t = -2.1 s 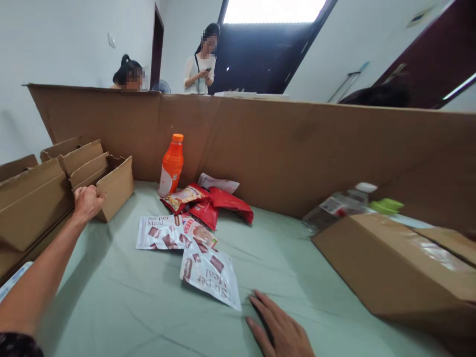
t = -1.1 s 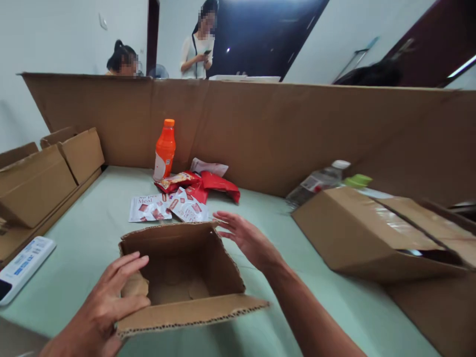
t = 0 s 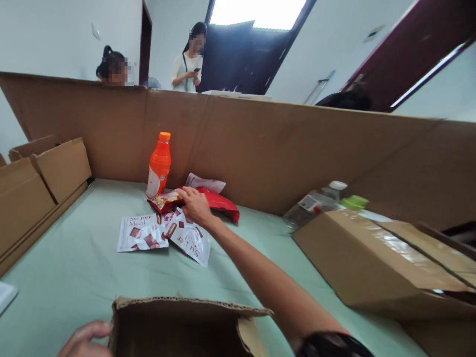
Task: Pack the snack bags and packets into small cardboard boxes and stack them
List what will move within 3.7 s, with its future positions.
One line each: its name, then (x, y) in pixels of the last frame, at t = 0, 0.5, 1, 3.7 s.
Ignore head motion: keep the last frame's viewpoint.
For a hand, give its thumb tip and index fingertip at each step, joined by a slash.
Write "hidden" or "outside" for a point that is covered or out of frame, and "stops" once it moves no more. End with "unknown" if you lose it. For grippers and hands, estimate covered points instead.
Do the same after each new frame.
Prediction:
large red snack bag: (168, 200) (219, 181) outside outside
right hand: (177, 203)/(176, 193) (243, 185)/(229, 188) outside unknown

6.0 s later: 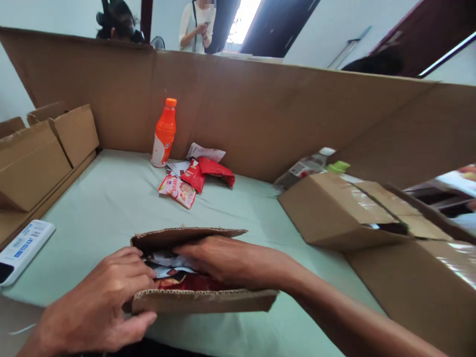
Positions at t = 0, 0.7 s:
white Super Meal packet: (170, 265) (182, 259)
left hand: (151, 302)/(157, 305) (120, 295)/(114, 256)
right hand: (194, 266)/(178, 265) (235, 290)/(219, 273)

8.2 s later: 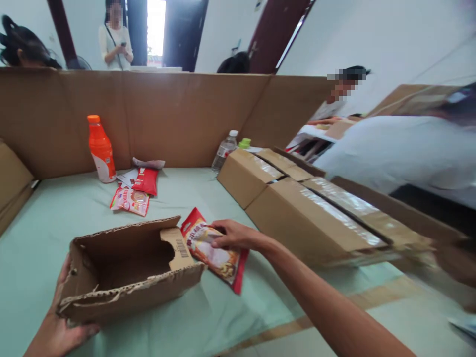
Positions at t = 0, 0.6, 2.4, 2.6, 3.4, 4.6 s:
small cardboard box: (130, 270) (139, 278) hidden hidden hidden (147, 264)
large red snack bag: (214, 248) (127, 224) (145, 282) stops
red snack bag: (146, 180) (146, 180) (148, 182) (158, 197) (165, 201) (121, 268)
left hand: (93, 314)/(72, 262) (94, 305)/(105, 303) unknown
right hand: (210, 244)/(208, 236) (149, 246)/(146, 232) (151, 200)/(150, 194) (165, 200)/(162, 201) (155, 192)/(156, 193) (144, 270)/(134, 262)

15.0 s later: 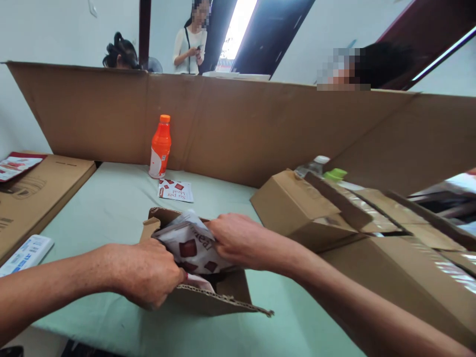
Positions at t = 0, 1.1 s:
white Super Meal packet: (192, 246) (199, 268)
left hand: (157, 288)/(168, 296) (163, 291)/(165, 285)
right hand: (219, 246)/(213, 254) (219, 208)/(206, 209)

